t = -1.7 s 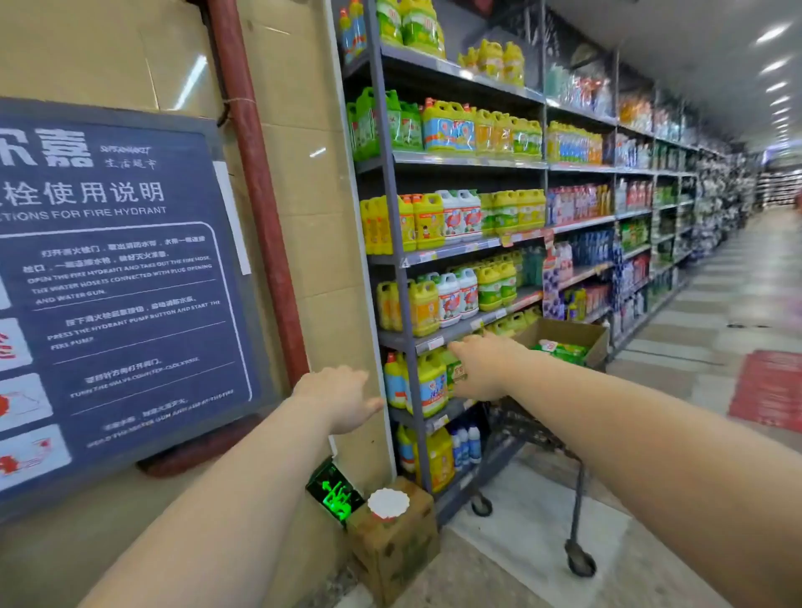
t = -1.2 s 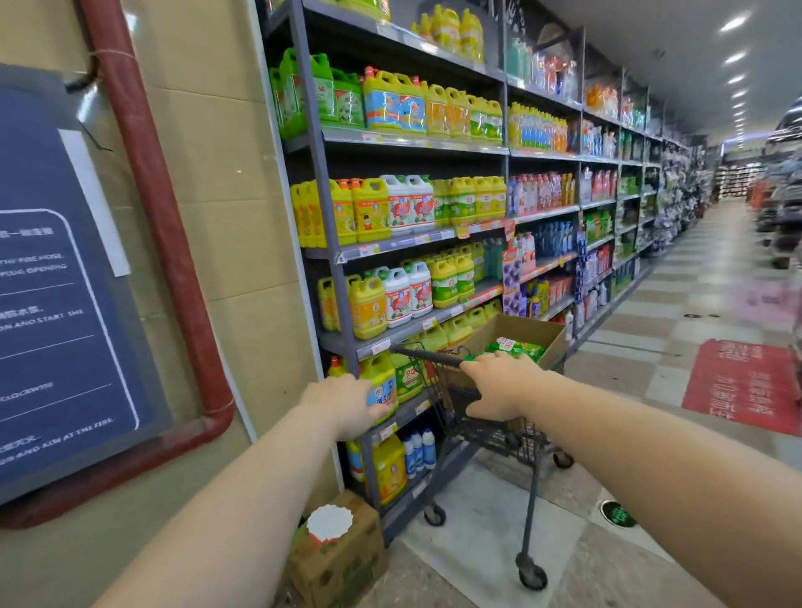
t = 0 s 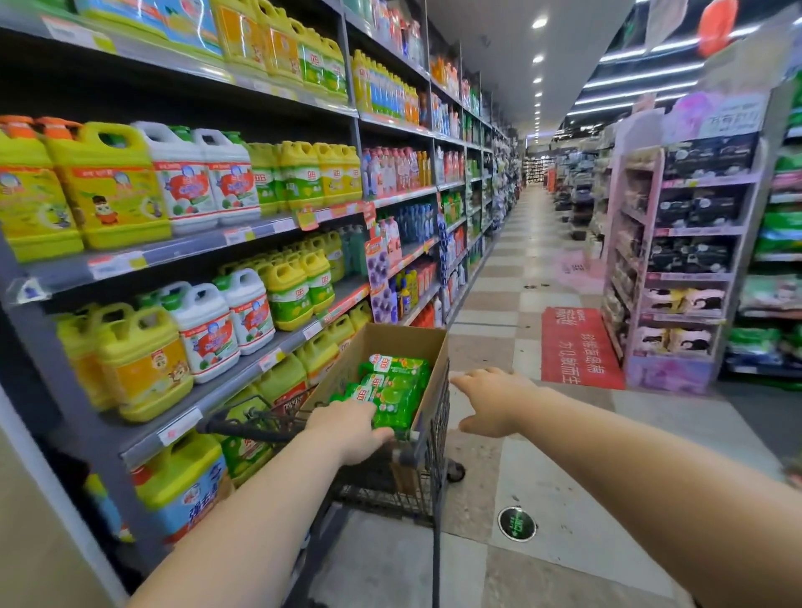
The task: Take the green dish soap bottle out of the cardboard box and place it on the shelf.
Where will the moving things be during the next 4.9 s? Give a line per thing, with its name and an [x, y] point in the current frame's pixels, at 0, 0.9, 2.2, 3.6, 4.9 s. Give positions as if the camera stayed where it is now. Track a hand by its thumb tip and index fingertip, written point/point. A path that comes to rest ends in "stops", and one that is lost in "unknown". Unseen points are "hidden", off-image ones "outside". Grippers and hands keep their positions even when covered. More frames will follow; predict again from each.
green dish soap pump bottle with lime label: [382, 399] [382, 399] [375, 429] [374, 407] [478, 261]
left hand: [393, 428]/[371, 416] [437, 367]/[415, 362] [376, 388]/[362, 399] [371, 368]/[346, 377] [482, 241]/[475, 237]
right hand: [455, 421]/[450, 378] [477, 345]/[464, 323] [390, 359]/[372, 358] [361, 365]/[359, 369] [480, 237]/[481, 237]

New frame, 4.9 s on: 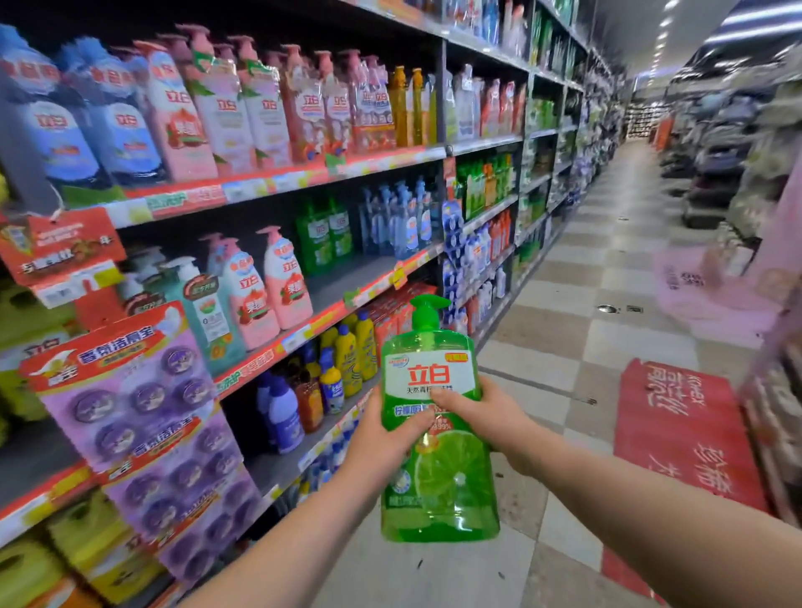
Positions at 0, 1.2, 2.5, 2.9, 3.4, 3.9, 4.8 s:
green dish soap pump bottle with lime label: [435, 432] [435, 258] [341, 241] [333, 242] stops
left hand: [433, 412]/[414, 378] [434, 246]/[417, 244] [348, 245]/[326, 239] [336, 247]/[314, 238] [332, 247]/[313, 238] [338, 259]/[316, 242] [403, 302]/[375, 299]
right hand: [427, 389]/[438, 381] [426, 244]/[424, 245] [344, 240]/[337, 231] [341, 245]/[332, 235] [337, 245]/[329, 235] [353, 250]/[343, 235] [404, 285]/[382, 275]

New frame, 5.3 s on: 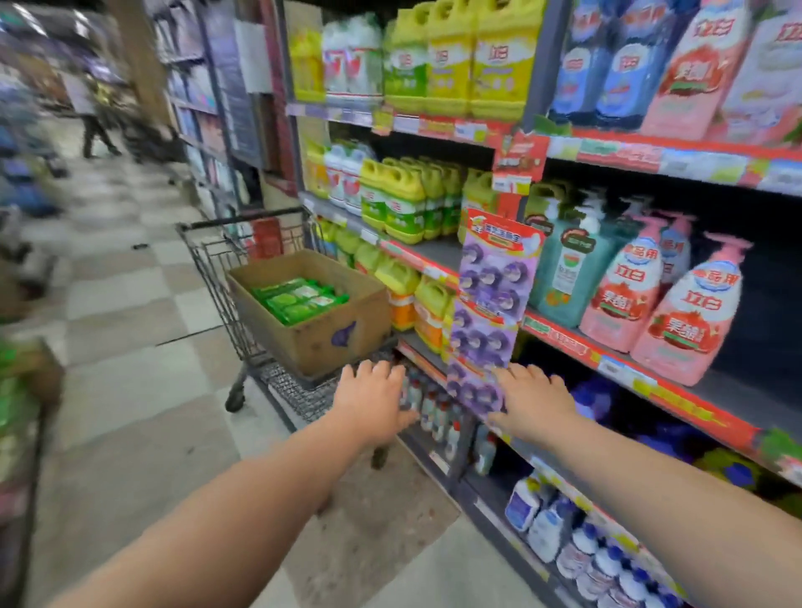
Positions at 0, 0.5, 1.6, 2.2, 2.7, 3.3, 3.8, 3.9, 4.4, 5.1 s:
green dish soap pump bottle with round blue sticker: hidden [321, 313] [321, 313] [324, 315] [326, 323] [325, 289] [333, 262] [336, 265] [339, 355] [495, 519]
left hand: [422, 407]/[401, 361] [234, 352]/[217, 322] [294, 284]/[293, 270] [316, 313]/[325, 308] [320, 316]/[331, 311] [320, 289]/[328, 289] [331, 266]/[339, 255] [334, 268]/[347, 259] [332, 355]/[362, 344] [479, 508]/[523, 497]
right hand: [484, 409]/[492, 363] [283, 347]/[292, 313] [320, 283]/[331, 272] [327, 309]/[351, 311] [331, 315]/[350, 327] [330, 277]/[349, 282] [342, 253]/[360, 256] [345, 255]/[365, 257] [350, 333]/[378, 344] [519, 490]/[575, 546]

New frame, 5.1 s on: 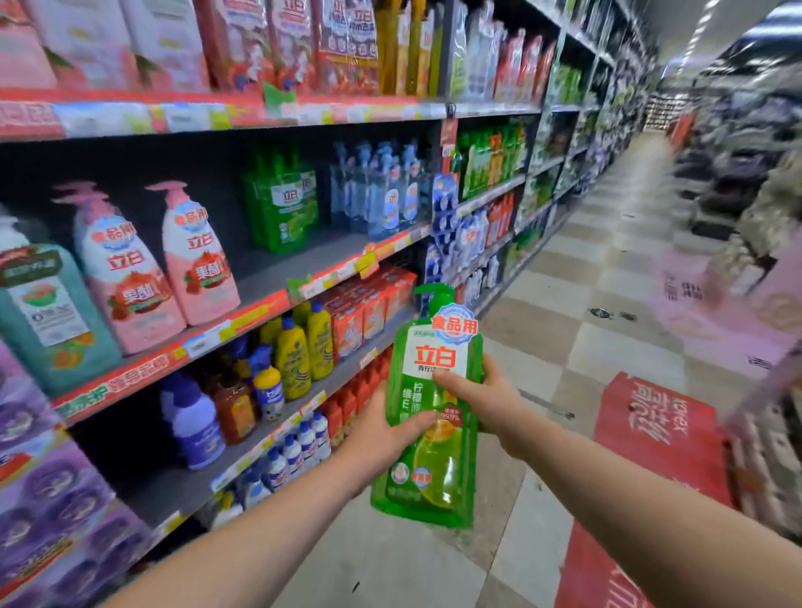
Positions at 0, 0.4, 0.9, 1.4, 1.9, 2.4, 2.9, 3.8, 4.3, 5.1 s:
green dish soap pump bottle with round blue sticker: [431, 411] [427, 327] [415, 264] [383, 232] [348, 210] [337, 207] [327, 203] [315, 196] stops
left hand: [437, 413]/[419, 384] [427, 324]/[412, 306] [419, 259]/[398, 250] [387, 229]/[367, 223] [355, 212]/[328, 204] [331, 221]/[313, 204] [295, 206]/[269, 167] [287, 202]/[269, 170] [292, 196]/[268, 167] [342, 268]/[312, 267]
right hand: [430, 375]/[448, 355] [424, 297]/[435, 291] [413, 239]/[416, 238] [376, 212]/[374, 210] [343, 194]/[343, 191] [337, 202]/[334, 189] [331, 201]/[329, 184] [316, 196]/[314, 184] [324, 196]/[323, 171] [348, 256]/[324, 238]

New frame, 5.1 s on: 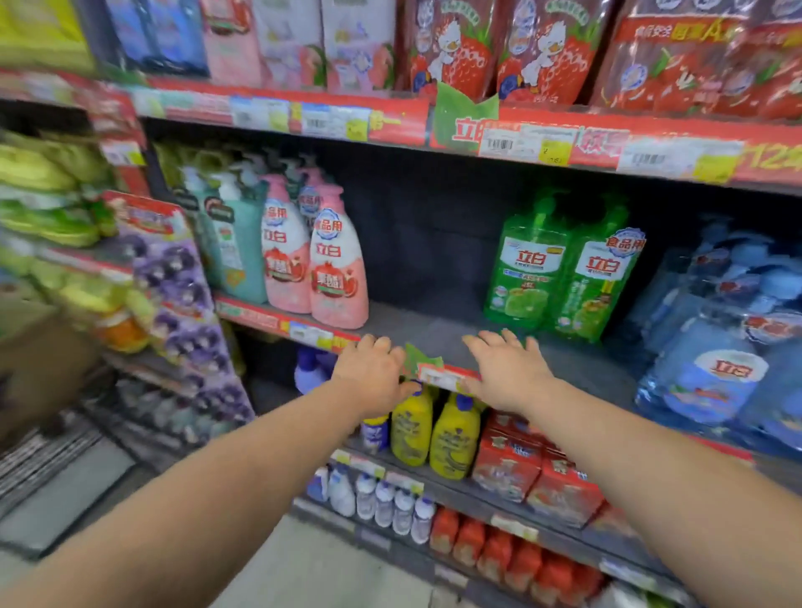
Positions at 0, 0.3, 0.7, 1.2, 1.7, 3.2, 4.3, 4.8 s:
left hand: [420, 382]/[398, 350] [292, 462]/[266, 424] outside outside outside outside outside outside
right hand: [456, 377]/[464, 331] [340, 450]/[347, 393] [39, 523]/[70, 447] outside outside outside outside outside

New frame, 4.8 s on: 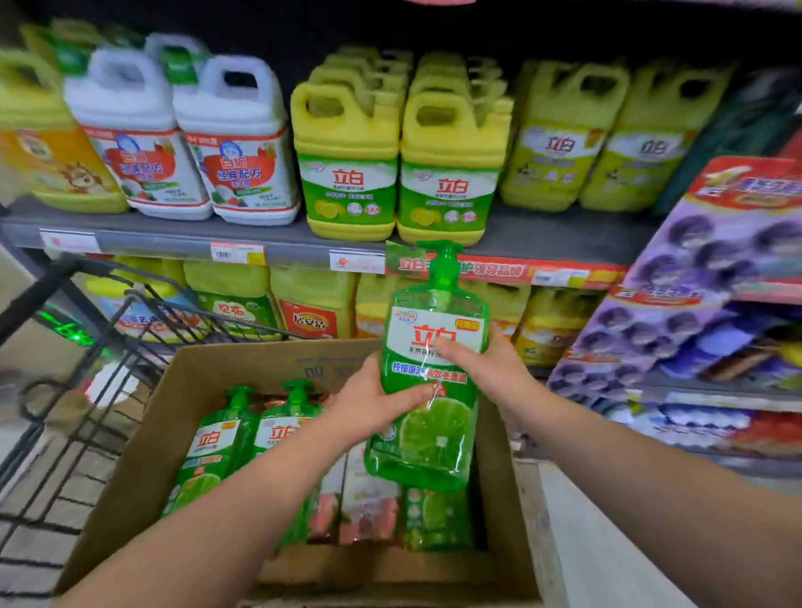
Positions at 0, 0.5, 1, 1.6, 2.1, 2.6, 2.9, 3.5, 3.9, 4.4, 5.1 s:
green dish soap pump bottle with lime label: [429, 379] outside outside outside outside outside outside outside outside outside outside
left hand: [433, 388]/[401, 362] outside outside outside outside outside outside outside outside outside outside
right hand: [431, 343]/[451, 329] outside outside outside outside outside outside outside outside outside outside

